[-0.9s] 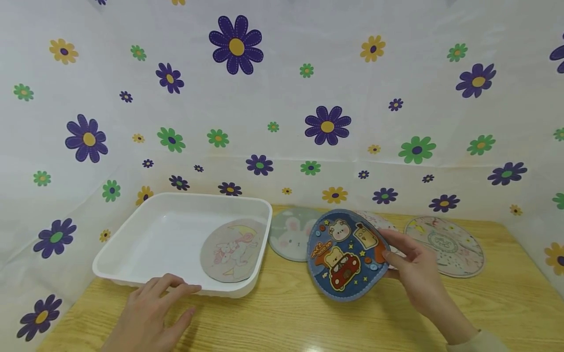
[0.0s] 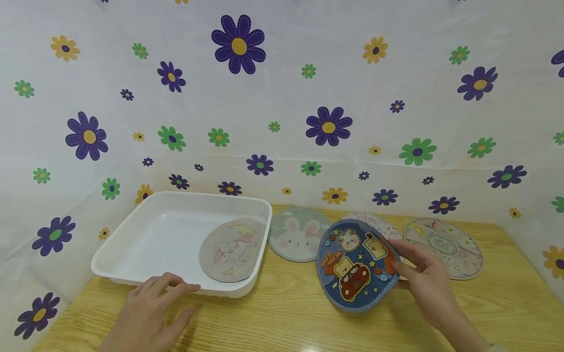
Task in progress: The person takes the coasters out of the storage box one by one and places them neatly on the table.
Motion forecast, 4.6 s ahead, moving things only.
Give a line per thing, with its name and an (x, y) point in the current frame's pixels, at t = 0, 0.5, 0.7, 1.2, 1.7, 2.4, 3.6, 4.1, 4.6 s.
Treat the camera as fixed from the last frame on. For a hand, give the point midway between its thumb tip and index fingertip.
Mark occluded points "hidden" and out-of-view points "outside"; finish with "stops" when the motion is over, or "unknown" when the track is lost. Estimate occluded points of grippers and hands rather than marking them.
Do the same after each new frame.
blue cartoon car coaster: (357, 265) (367, 271) (371, 274) (383, 278) (396, 283) (411, 292) hidden (433, 312) (432, 312)
right hand: (374, 245) (382, 249) (387, 252) (401, 258) (413, 263) (426, 267) unknown

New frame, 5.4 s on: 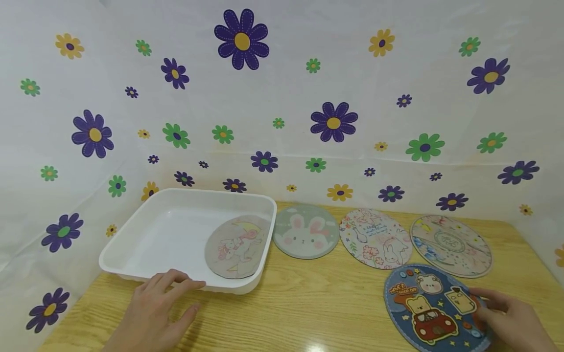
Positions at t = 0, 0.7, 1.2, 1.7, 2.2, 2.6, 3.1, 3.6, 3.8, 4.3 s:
right hand: (453, 296) (450, 290) (447, 287) (451, 288) (452, 289) (445, 284) (433, 281) (412, 278) (404, 276) (388, 273)

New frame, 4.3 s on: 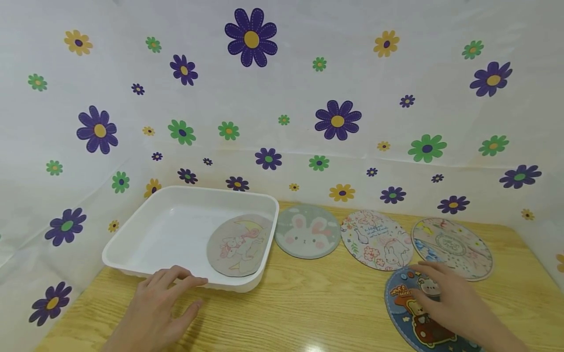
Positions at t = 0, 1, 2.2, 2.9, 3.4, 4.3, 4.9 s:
white plastic storage box: (193, 237) (193, 237) (194, 235) (196, 228) stops
left hand: (201, 285) (205, 282) (203, 281) (205, 262) (204, 271) stops
right hand: (390, 274) (369, 260) (347, 264) (349, 265) (342, 262) (317, 248) (298, 242)

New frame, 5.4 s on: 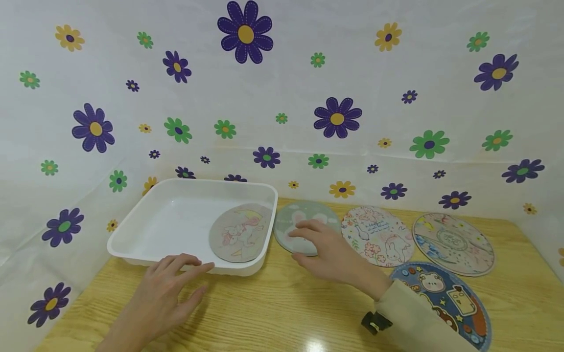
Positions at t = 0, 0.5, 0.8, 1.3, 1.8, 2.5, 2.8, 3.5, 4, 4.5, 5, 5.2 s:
right hand: (282, 241) (272, 239) (266, 238) (255, 239) (242, 242) (228, 245) (227, 248) (231, 251) (233, 252) (229, 235) (224, 228) (222, 233)

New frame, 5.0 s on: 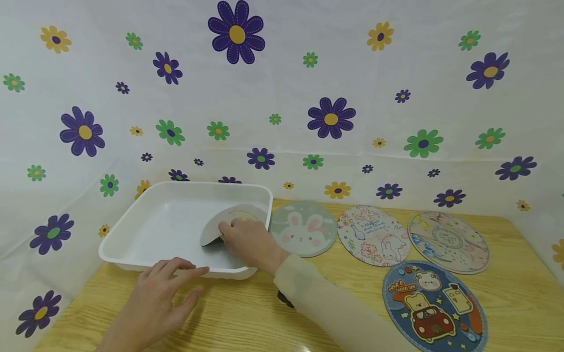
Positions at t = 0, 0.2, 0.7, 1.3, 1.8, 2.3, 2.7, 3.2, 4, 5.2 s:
pale pink moon-pattern coaster: (234, 226) (233, 225) (234, 223) (235, 224) (236, 225) (237, 225) (237, 222) (242, 218) (245, 216) (260, 224)
right hand: (219, 231) (216, 236) (221, 222) (229, 212) (231, 209) (236, 205) (244, 200) (252, 201) (260, 204) (280, 210)

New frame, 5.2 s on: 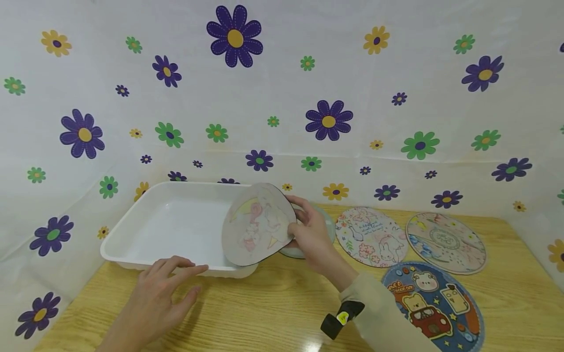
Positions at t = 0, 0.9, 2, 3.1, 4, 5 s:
pale pink moon-pattern coaster: (258, 225) (272, 234) (288, 246) (309, 255) (325, 269) (336, 293)
right hand: (278, 211) (293, 215) (309, 224) (329, 230) (340, 241) (350, 265)

